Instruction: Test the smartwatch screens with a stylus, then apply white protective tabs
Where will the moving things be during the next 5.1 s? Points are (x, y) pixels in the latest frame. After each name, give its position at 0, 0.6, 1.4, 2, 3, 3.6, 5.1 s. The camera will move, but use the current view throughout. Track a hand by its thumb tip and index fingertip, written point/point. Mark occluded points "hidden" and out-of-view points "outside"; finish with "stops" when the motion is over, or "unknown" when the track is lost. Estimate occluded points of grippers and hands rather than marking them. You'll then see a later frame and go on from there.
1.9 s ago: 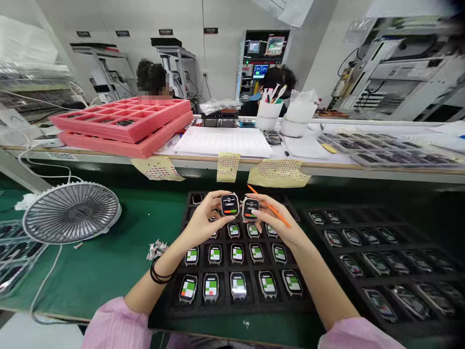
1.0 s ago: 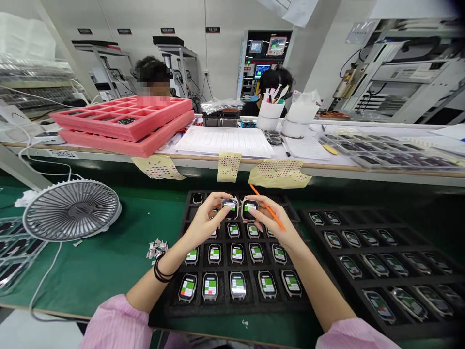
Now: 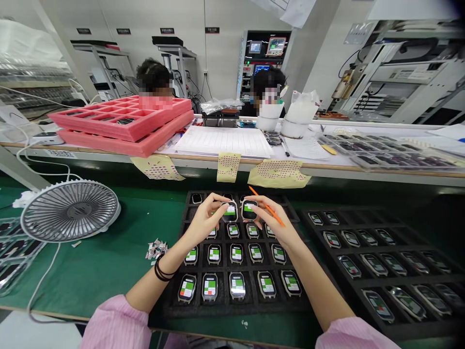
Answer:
silver smartwatch body: (230, 210) (230, 211) (229, 208) (228, 207) (230, 206) (226, 207) (224, 203)
left hand: (232, 205)/(228, 206) (234, 206)/(230, 204) (232, 205)/(230, 203) (230, 201)/(226, 201) (234, 209)/(228, 200) (231, 205)/(224, 203) (227, 199)/(221, 198)
right hand: (250, 206)/(245, 200) (252, 203)/(244, 200) (249, 208)/(245, 199) (250, 205)/(247, 203) (252, 203)/(251, 201) (247, 209)/(248, 203) (245, 216)/(243, 203)

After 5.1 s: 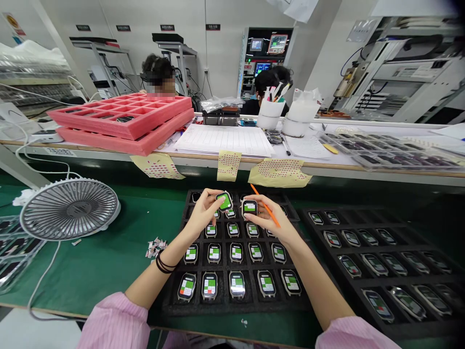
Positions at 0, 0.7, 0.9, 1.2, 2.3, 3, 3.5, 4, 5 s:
orange stylus: (265, 206) (266, 205) (266, 205) (262, 208) (261, 220) (297, 213) (301, 230) (301, 239) (294, 234)
silver smartwatch body: (225, 202) (224, 202) (226, 202) (234, 212) (238, 229) (234, 222) stops
silver smartwatch body: (249, 207) (250, 208) (250, 207) (246, 211) (247, 228) (243, 220) (245, 221) (243, 219) (243, 215)
left hand: (227, 198)/(221, 196) (232, 206)/(221, 197) (235, 213)/(225, 197) (240, 223)/(237, 203) (238, 235)/(250, 217) (236, 230)/(244, 210) (235, 230)/(244, 210) stops
right hand: (245, 215)/(244, 202) (246, 213)/(245, 201) (248, 208)/(245, 200) (249, 204)/(241, 200) (247, 238)/(238, 216) (286, 205)/(265, 190) (293, 216)/(268, 237) (288, 222)/(263, 240) (281, 219)/(261, 239)

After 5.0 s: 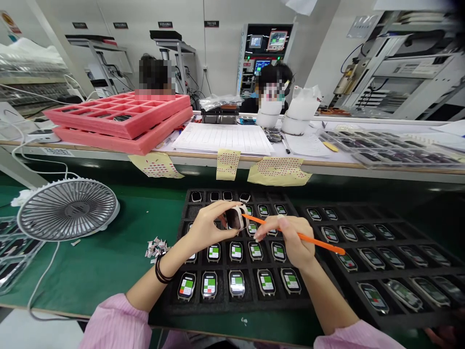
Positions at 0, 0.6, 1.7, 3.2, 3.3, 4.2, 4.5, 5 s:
orange stylus: (294, 234) (268, 211) (284, 204) (273, 189) (272, 192) (234, 201) (229, 205) (257, 200)
silver smartwatch body: (232, 219) (229, 220) (256, 191) (256, 191) (256, 191) (256, 191) (256, 191) hidden
silver smartwatch body: (242, 214) (239, 217) (271, 205) (272, 193) (270, 194) (274, 190) stops
silver smartwatch body: hidden hidden (210, 212) hidden hidden (215, 209) (217, 208) (224, 201)
silver smartwatch body: hidden hidden hidden (228, 209) (228, 209) (226, 209) (228, 210) (241, 203)
left hand: (234, 226)/(243, 206) (244, 231)/(243, 204) (262, 191)/(261, 183) (222, 207)/(221, 202) (216, 205)/(216, 202) (213, 201)/(215, 206) (215, 201)/(216, 201) (225, 200)/(225, 191)
right hand: (280, 218)/(260, 239) (242, 218)/(256, 213) (271, 206)/(276, 205) (264, 181)/(266, 175) (262, 186)/(264, 182) (221, 202)/(224, 200) (218, 202)/(221, 204) (241, 196)/(234, 194)

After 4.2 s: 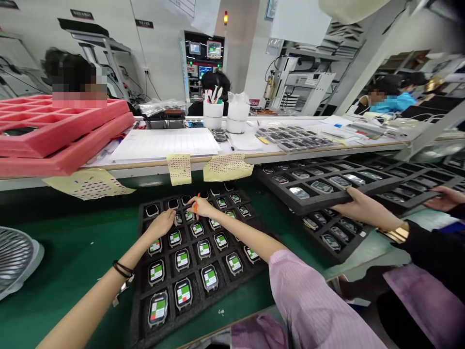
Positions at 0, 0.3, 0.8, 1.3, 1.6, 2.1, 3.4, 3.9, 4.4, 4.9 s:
orange stylus: (197, 205) (192, 211) (212, 198) (214, 203) stops
silver smartwatch body: (177, 218) (179, 217) (177, 208) (169, 219) (169, 219) (171, 217) (172, 215) (173, 219) (175, 213) (174, 219)
silver smartwatch body: (190, 215) (191, 215) (195, 205) (192, 210) (192, 210) (194, 210) stops
left hand: (175, 211)/(178, 215) (176, 210)/(178, 210) (179, 207)/(180, 198) (176, 212)/(182, 204) (182, 216)/(182, 207) (178, 213)/(183, 204) (180, 214)/(181, 203) (174, 208)/(183, 207) (183, 218)/(183, 200) (178, 211)/(186, 205)
right hand: (183, 209)/(186, 206) (180, 210)/(183, 212) (196, 198)/(190, 198) (195, 205)/(190, 203) (198, 210)/(191, 202) (198, 209)/(192, 202) (196, 213)/(191, 202) (199, 205)/(192, 204) (196, 215)/(192, 199) (199, 204)/(194, 202)

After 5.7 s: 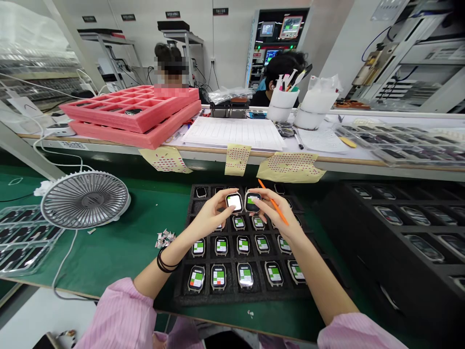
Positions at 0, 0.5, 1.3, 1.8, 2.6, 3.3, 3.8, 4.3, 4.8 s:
orange stylus: (273, 202) (269, 204) (271, 203) (270, 201) (268, 202) (272, 200) (273, 200) (272, 201) (264, 211)
left hand: (238, 206)/(238, 190) (231, 196)/(236, 195) (235, 198)/(235, 200) (237, 207)/(238, 185) (237, 203)/(238, 189) (238, 206)/(237, 188) (240, 212)/(237, 187) (240, 212)/(238, 188) (236, 211)/(245, 198)
right hand: (253, 199)/(248, 193) (249, 207)/(244, 193) (249, 203)/(246, 198) (251, 202)/(246, 192) (248, 206)/(246, 193) (249, 205)/(249, 193) (251, 200)/(250, 194) (254, 197)/(248, 193) (240, 214)/(240, 189)

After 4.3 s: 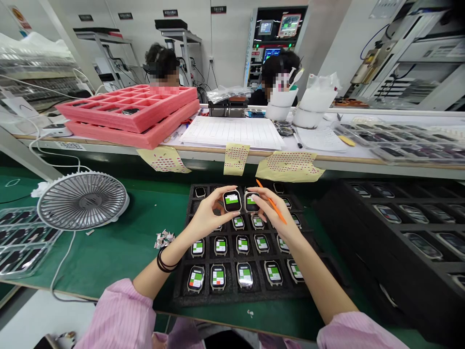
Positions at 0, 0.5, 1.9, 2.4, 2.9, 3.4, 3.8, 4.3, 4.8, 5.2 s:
orange stylus: (271, 201) (262, 210) (308, 219) (315, 244) (322, 253) (308, 241) (277, 216) (276, 209) (267, 205) (221, 199)
silver smartwatch body: (232, 202) (233, 206) (237, 218) (237, 217) (240, 219) (238, 217) (237, 213) (231, 212) (219, 195) (198, 206)
silver smartwatch body: (252, 202) (245, 204) (247, 216) (247, 215) (250, 217) (249, 214) (248, 210) (240, 211) (243, 205) (212, 208)
left hand: (239, 212)/(237, 188) (235, 211)/(244, 198) (237, 225)/(245, 206) (236, 225)/(246, 204) (240, 227)/(250, 205) (240, 224)/(250, 205) (239, 219)/(246, 201) (247, 224)/(242, 193) (226, 207)/(220, 183) (200, 211)/(202, 200)
right hand: (253, 197)/(247, 193) (239, 214)/(238, 188) (316, 204)/(282, 189) (309, 224)/(273, 232) (313, 231)/(272, 237) (296, 220)/(266, 231) (245, 219)/(261, 216) (250, 207)/(263, 211) (244, 205)/(257, 206) (211, 204)/(218, 202)

